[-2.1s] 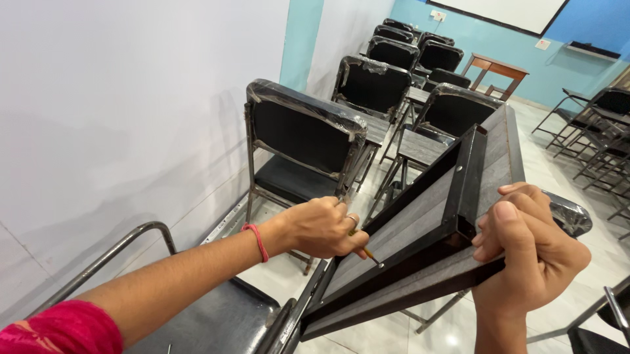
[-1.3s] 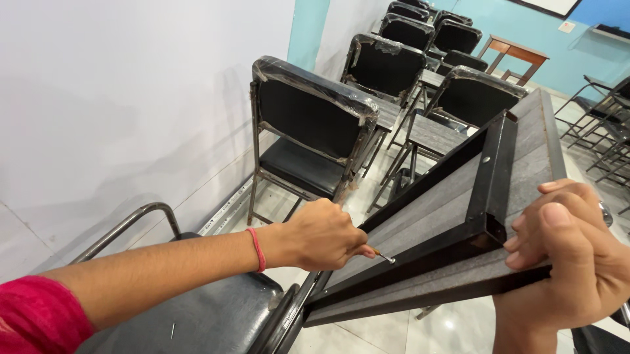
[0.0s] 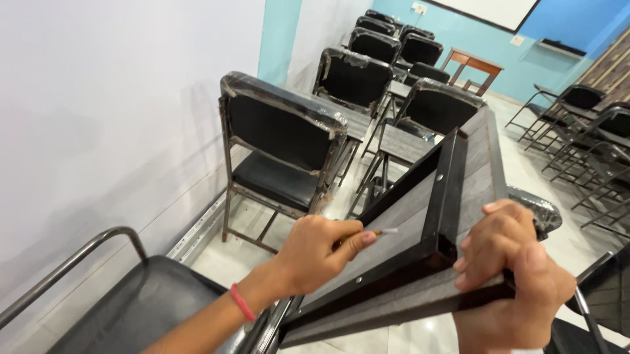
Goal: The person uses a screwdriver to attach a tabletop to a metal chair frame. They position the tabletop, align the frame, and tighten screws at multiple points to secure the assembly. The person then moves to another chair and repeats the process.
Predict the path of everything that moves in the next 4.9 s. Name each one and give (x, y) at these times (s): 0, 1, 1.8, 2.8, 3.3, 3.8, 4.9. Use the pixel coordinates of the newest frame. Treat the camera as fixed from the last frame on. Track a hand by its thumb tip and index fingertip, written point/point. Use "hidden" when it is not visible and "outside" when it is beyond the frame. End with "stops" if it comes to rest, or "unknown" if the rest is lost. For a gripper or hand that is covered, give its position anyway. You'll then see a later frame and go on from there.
yellow-handled screwdriver: (370, 234) (400, 184) (402, 182) (408, 181) (406, 175) (407, 146) (415, 150)
grey wood-grain tabletop with black metal bracket: (418, 236) (436, 245) (428, 257) (412, 244) (419, 225) (421, 219) (433, 214)
left hand: (374, 236)/(346, 257) (395, 185)/(396, 183) (385, 180)/(393, 178) (394, 174)/(396, 173) (389, 174)/(407, 170) (417, 144)/(424, 144) (430, 149)/(439, 153)
right hand: (533, 255)/(467, 289) (487, 272)/(485, 278) (489, 295)/(490, 294) (463, 286)/(458, 291) (435, 281)/(450, 298) (435, 280)/(452, 296) (439, 275)/(443, 287)

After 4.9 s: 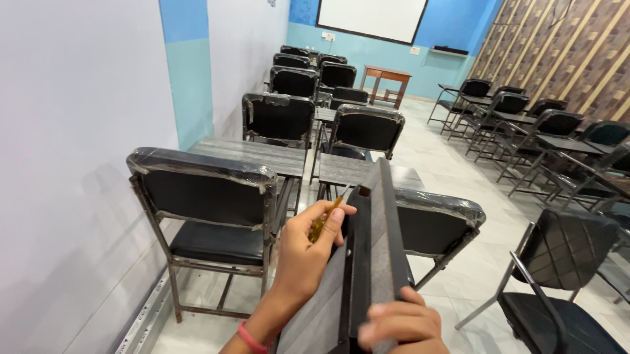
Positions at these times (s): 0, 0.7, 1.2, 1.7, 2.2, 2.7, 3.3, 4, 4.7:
yellow-handled screwdriver: (327, 214) (249, 275) (42, 326) outside outside outside outside outside outside
grey wood-grain tabletop with black metal bracket: (362, 275) (330, 275) (218, 275) (137, 295) (111, 307) (94, 318) (97, 320) (114, 316) (119, 331)
left hand: (340, 211)/(352, 210) (285, 266)/(299, 269) (68, 302)/(105, 276) (7, 299)/(0, 278) outside outside outside outside outside
right hand: (387, 337)/(393, 350) (284, 343)/(331, 309) (88, 326)/(116, 271) outside outside outside outside (146, 250)/(153, 259) (142, 273)/(155, 266)

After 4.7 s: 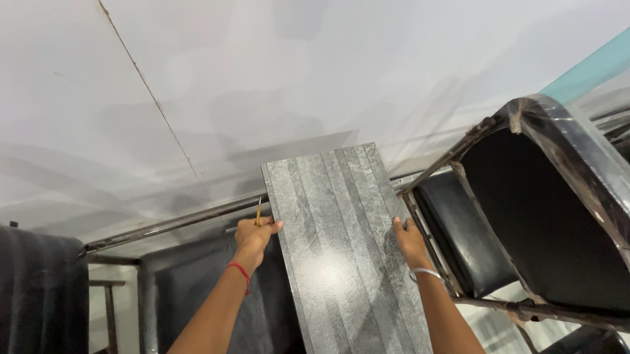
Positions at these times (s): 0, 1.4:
yellow-handled screwdriver: (259, 211) (239, 299)
left hand: (281, 225)/(274, 220) (256, 290)/(261, 309)
right hand: (396, 218)/(407, 219) (301, 301)/(296, 302)

